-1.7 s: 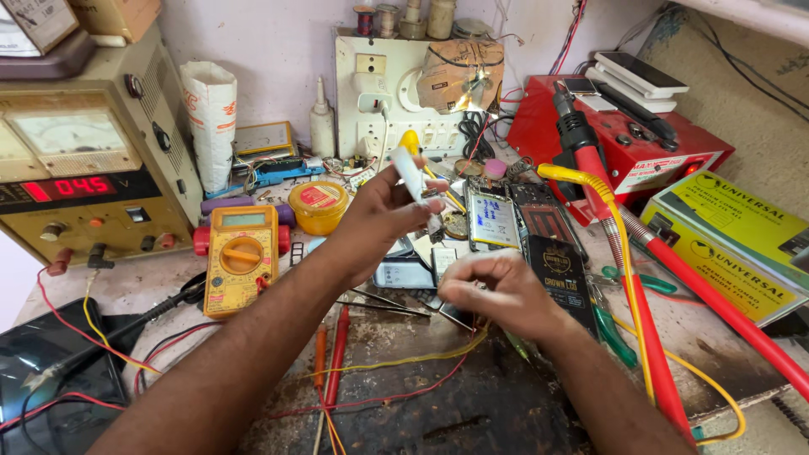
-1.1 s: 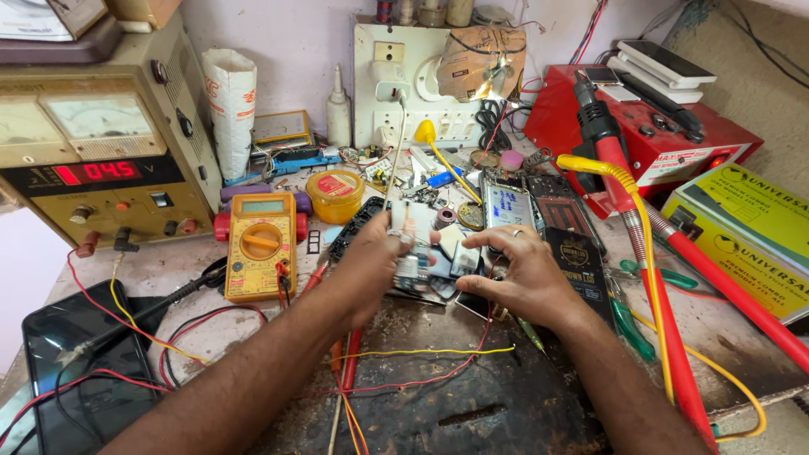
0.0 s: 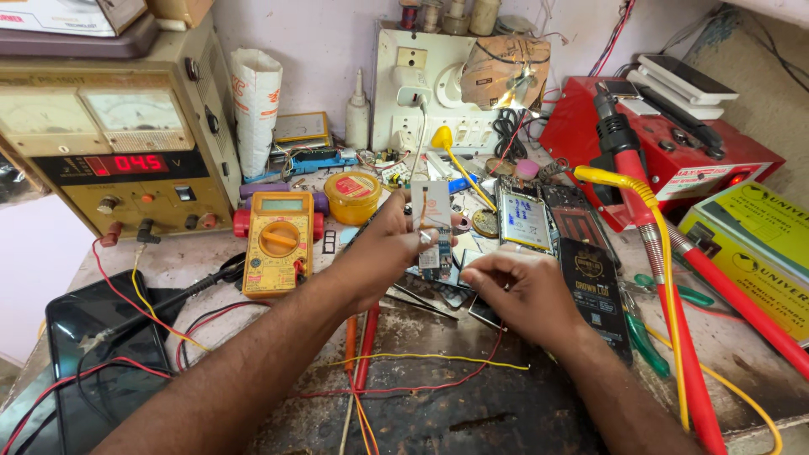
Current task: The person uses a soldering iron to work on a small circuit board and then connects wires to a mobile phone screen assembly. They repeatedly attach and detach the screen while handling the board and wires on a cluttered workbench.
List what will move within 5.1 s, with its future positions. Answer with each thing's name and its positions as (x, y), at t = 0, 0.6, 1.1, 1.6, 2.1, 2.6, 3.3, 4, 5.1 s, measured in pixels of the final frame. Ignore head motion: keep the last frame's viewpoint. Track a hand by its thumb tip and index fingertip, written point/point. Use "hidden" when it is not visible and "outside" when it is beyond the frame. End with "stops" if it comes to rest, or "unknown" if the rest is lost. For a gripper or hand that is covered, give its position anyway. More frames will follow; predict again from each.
small phone circuit board with screen: (431, 227) (483, 248) (494, 253) (426, 215) (416, 214) (434, 232) (453, 254) (446, 232) (461, 252)
left hand: (433, 234)/(435, 201) (463, 259)/(463, 221) (465, 258)/(462, 253) (443, 230)/(422, 186) (444, 225)/(433, 208) (439, 226)/(445, 208) (479, 258)/(468, 235) (476, 234)/(455, 231) (479, 256)/(477, 260)
right hand: (466, 279)/(467, 271) (489, 254)/(482, 241) (494, 263)/(493, 243) (468, 300)/(467, 293) (447, 328)/(446, 317) (466, 359)/(469, 331) (514, 334)/(518, 323) (468, 324)/(470, 313) (468, 278)/(457, 266)

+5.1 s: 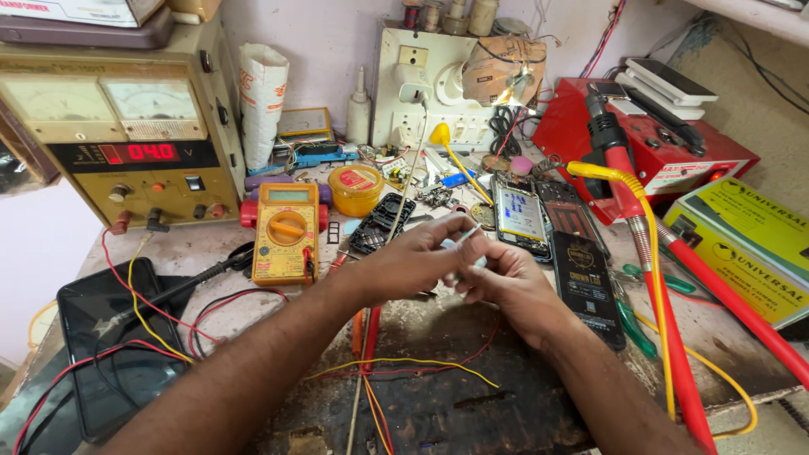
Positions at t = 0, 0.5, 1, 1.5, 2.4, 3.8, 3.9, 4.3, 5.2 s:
small phone circuit board with screen: (460, 243) (439, 277) (446, 291) (445, 308) (431, 337) (421, 338) stops
yellow soldering iron: (588, 169) (588, 169) (588, 169) (588, 169) (597, 224) (567, 318) (567, 319) (560, 316) (557, 313)
left hand: (480, 245)/(476, 251) (459, 266)/(446, 236) (447, 317)/(442, 272) (445, 332)/(438, 288) (436, 365)/(426, 314) (435, 345)/(426, 317) (436, 345)/(423, 319) (437, 347)/(421, 323) (436, 348)/(423, 326)
right hand: (466, 269)/(456, 257) (480, 259)/(472, 245) (481, 278)/(479, 269) (492, 251)/(498, 240) (584, 207)/(582, 210) (555, 314)/(556, 306) (554, 314)/(555, 305) (547, 313)/(549, 306) (544, 310)/(543, 304)

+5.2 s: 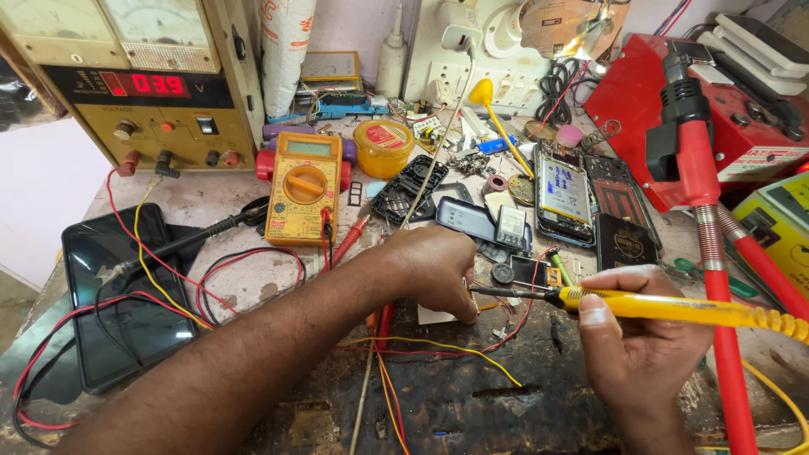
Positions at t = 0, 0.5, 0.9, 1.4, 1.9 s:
yellow soldering iron: (612, 303) (611, 301) (612, 299) (613, 315) (614, 322)

